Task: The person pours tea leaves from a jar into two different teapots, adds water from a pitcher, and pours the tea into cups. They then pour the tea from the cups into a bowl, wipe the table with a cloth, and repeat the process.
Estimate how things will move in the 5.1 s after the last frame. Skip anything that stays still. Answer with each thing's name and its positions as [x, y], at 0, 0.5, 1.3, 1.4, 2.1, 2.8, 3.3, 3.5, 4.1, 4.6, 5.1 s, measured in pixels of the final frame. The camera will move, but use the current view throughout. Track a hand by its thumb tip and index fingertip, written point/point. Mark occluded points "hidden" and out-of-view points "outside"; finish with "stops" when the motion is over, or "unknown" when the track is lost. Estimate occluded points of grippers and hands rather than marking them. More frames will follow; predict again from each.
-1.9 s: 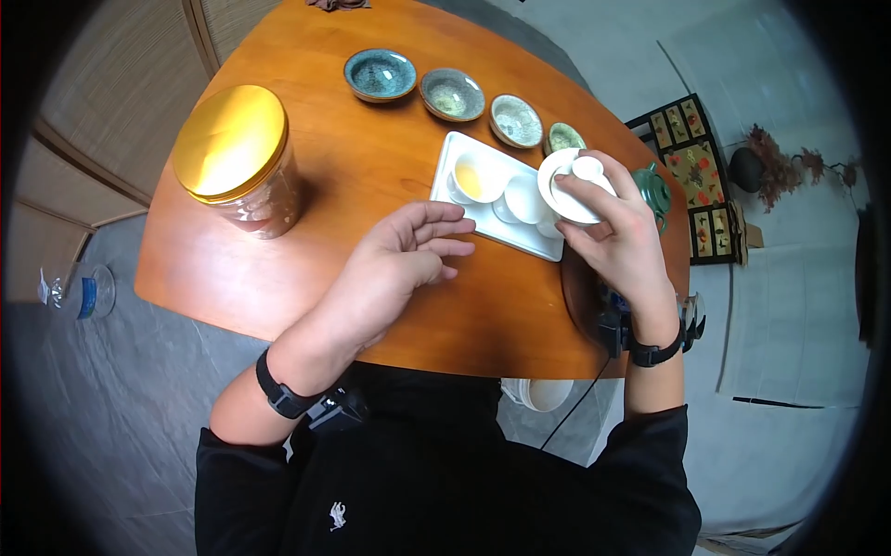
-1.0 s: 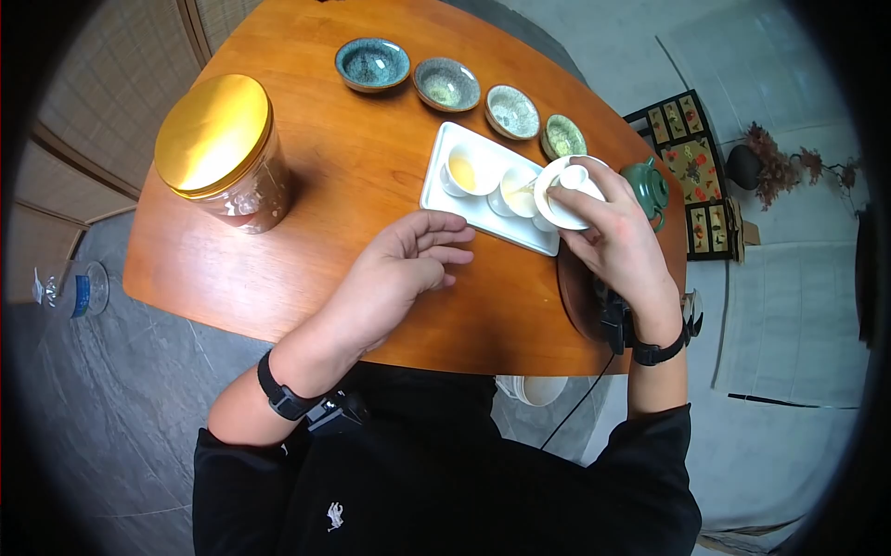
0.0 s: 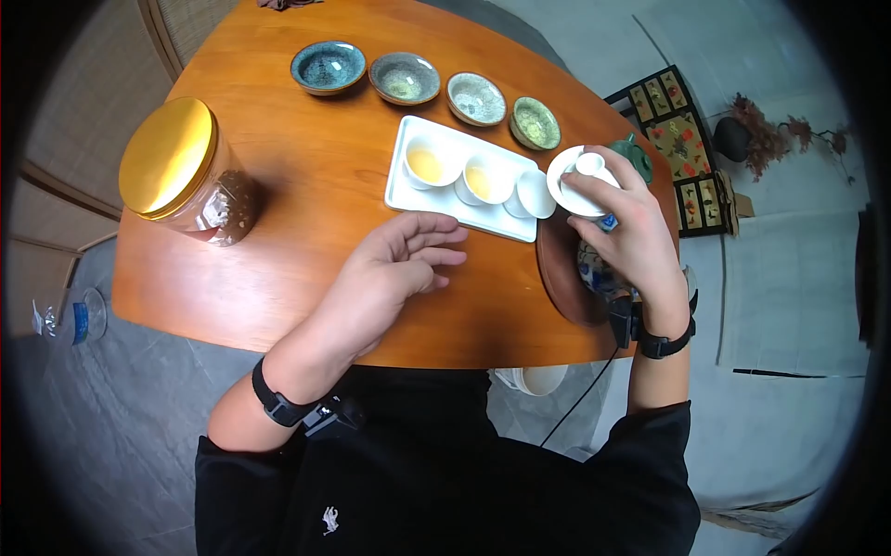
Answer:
white gaiwan bowl: [578, 189] [570, 196] [578, 188] [579, 187] [573, 187] [640, 241] [452, 294] stops
white gaiwan lid: [586, 177] [574, 187] [568, 183] [569, 182] [560, 182] [679, 240] [463, 290] [457, 295] [452, 292] [475, 298] [467, 294]
right hand: [579, 219]/[570, 183] [579, 232]/[565, 198] [591, 224]/[560, 200] [591, 223]/[560, 200] [587, 220]/[558, 204] [607, 284]/[657, 226] [447, 325]/[442, 295] [447, 325]/[433, 295] [452, 326]/[428, 298] [507, 338]/[522, 301] [454, 316]/[452, 283]

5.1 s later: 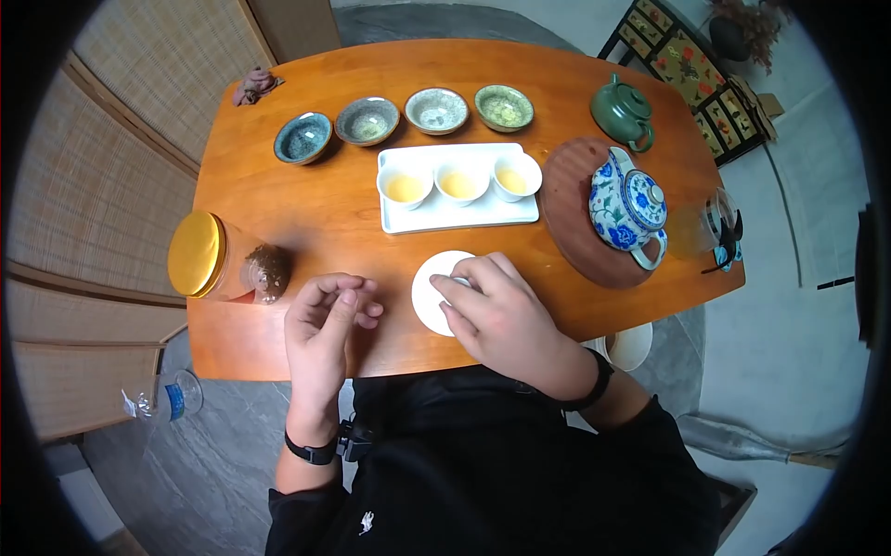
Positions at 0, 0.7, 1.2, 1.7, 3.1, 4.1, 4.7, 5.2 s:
white gaiwan lid: [454, 289] [524, 267] stops
small white teacup: [405, 185] [405, 185] [405, 185] [405, 184] [403, 181] [406, 186] [389, 217] [415, 286]
small white teacup: [517, 177] [517, 177] [517, 177] [515, 178] [491, 277] [487, 279] [543, 166] [520, 178]
left hand: [353, 290]/[356, 281] [369, 279]/[362, 257] [381, 238]/[368, 212] [411, 217]/[383, 149] [403, 210]/[386, 145] [417, 208]/[390, 144] [413, 249]/[369, 153] [425, 316]/[402, 246]
right hand: [451, 312]/[437, 284] [526, 274]/[526, 249] [530, 261]/[538, 225] [508, 202]/[514, 137] [510, 295]/[466, 235] [489, 317]/[457, 290] [530, 191]/[544, 128] [513, 199]/[523, 145]

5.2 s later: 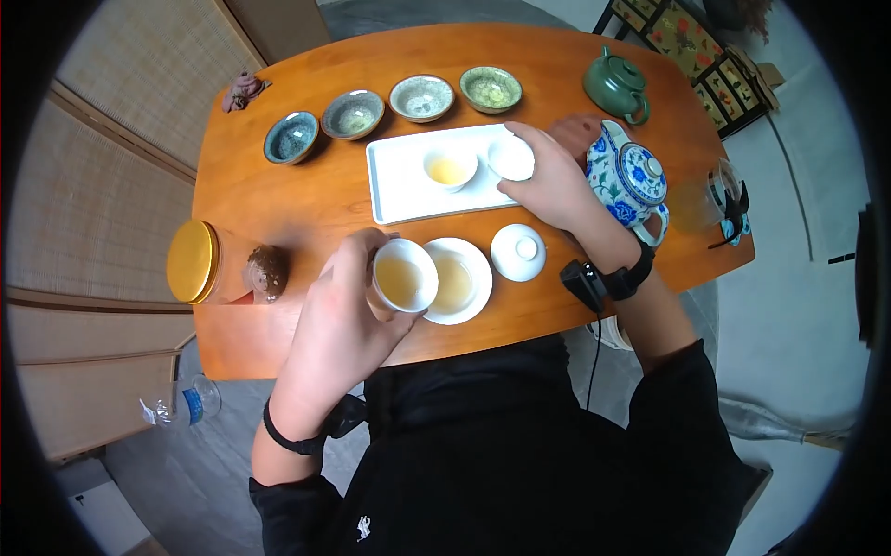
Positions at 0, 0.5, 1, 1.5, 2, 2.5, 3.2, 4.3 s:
small white teacup: [402, 277] [416, 281] [435, 286] [458, 293] [457, 290] [347, 225] [395, 169] [395, 175]
small white teacup: [450, 165] [450, 165] [450, 165] [450, 165] [450, 165] [445, 164] [502, 193] [466, 270]
left hand: [415, 306]/[385, 238] [413, 307]/[414, 248] [417, 308]/[440, 253] [436, 302]/[470, 258] [436, 302]/[469, 249] [375, 252]/[310, 196] [409, 193]/[369, 137] [370, 207]/[338, 144]
right hand: [504, 181]/[510, 125] [504, 187]/[522, 128] [535, 209]/[555, 144] [545, 222]/[565, 156] [520, 206]/[516, 146] [458, 189]/[423, 140] [500, 222]/[474, 148] [485, 286]/[428, 227]

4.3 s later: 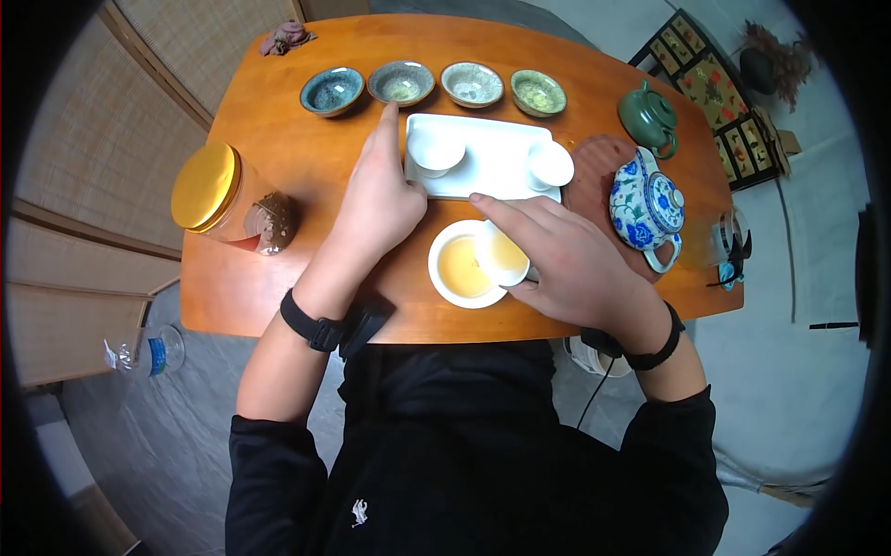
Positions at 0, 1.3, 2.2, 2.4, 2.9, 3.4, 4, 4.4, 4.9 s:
white gaiwan bowl: [466, 264] [466, 264] [466, 264] [466, 264] [466, 264] [466, 264] [466, 264] [461, 265] [556, 266]
small white teacup: [504, 253] [491, 267] [495, 141] [494, 148] stops
left hand: [406, 174]/[389, 104] [386, 231]/[362, 159] [405, 164]/[383, 106] [408, 170]/[388, 114] [407, 178]/[388, 125] [402, 185]/[382, 132] [389, 257]/[398, 191] [412, 301]/[425, 225] [503, 293]/[530, 202]
right hand: [515, 274]/[478, 201] [498, 289]/[445, 253] [494, 164]/[482, 92] [491, 172]/[481, 105] [486, 177]/[481, 110] [489, 181]/[483, 127] [490, 281]/[492, 168] [458, 308]/[475, 205] [551, 303]/[612, 199]

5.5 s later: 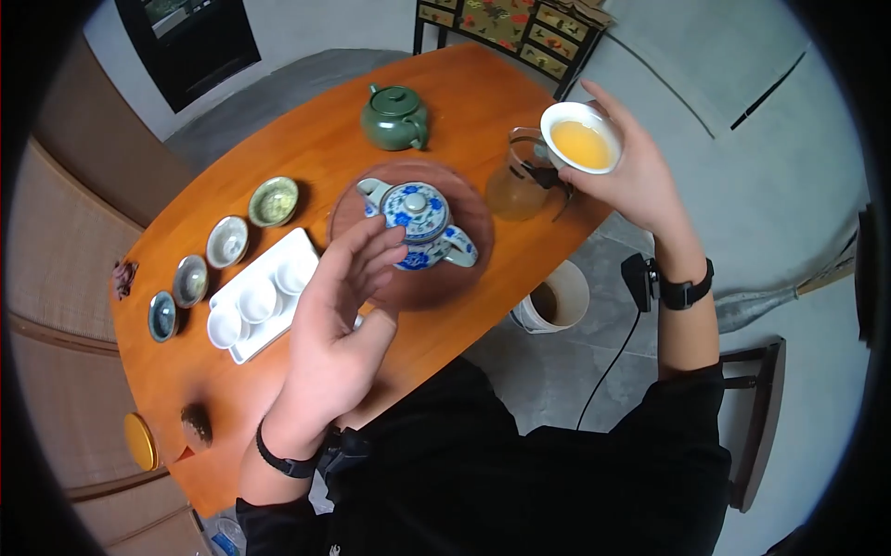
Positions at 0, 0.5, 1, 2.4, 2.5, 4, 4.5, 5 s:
white gaiwan bowl: [581, 139] [576, 133] [568, 129] [539, 131] [552, 127] [279, 395] [286, 394] [294, 395]
white gaiwan lid: [350, 338] [350, 338] [350, 338] [350, 338] [350, 338] [276, 406] [284, 398] [282, 397]
left hand: [380, 312]/[381, 219] [409, 297]/[409, 212] [381, 310]/[383, 231] [333, 353]/[325, 286] [333, 355]/[324, 297] [275, 423]/[250, 396] [285, 409]/[264, 381] [288, 407]/[267, 380]
right hand: [566, 170]/[585, 86] [578, 156]/[569, 84] [579, 154]/[550, 81] [562, 138]/[508, 98] [561, 143]/[537, 75] [296, 437]/[259, 349] [299, 423]/[266, 346] [298, 433]/[270, 348]

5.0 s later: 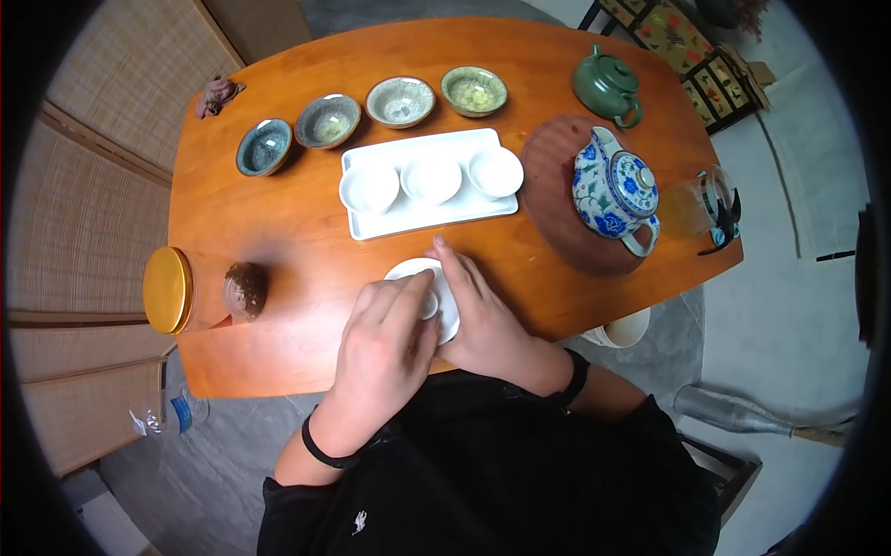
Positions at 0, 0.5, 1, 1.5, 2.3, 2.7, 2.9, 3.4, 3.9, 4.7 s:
blue and white floral teapot: [614, 190] [614, 190] [616, 191] [623, 85] [547, 63] [544, 62] [543, 61] [551, 61] stops
green teapot: [606, 85] [606, 85] [606, 85] [606, 85] [606, 85] [606, 85] [606, 85] [606, 85] [612, 86] [612, 185]
left hand: [429, 318]/[430, 277] [531, 378]/[524, 262] [657, 266]/[637, 242] [653, 151]/[629, 164] [544, 96]/[544, 127] [537, 97]/[540, 128] [540, 100]/[542, 130] [577, 106]/[575, 137] [604, 118]/[590, 148] [605, 152]/[599, 179]
right hand: [408, 350]/[442, 239] [644, 246]/[677, 216] [638, 222]/[638, 234] [645, 116]/[642, 137] [555, 75]/[560, 98] [549, 75]/[556, 98] [549, 73]/[554, 96] [632, 88]/[649, 94] [638, 93]/[630, 109] [643, 218]/[630, 229]

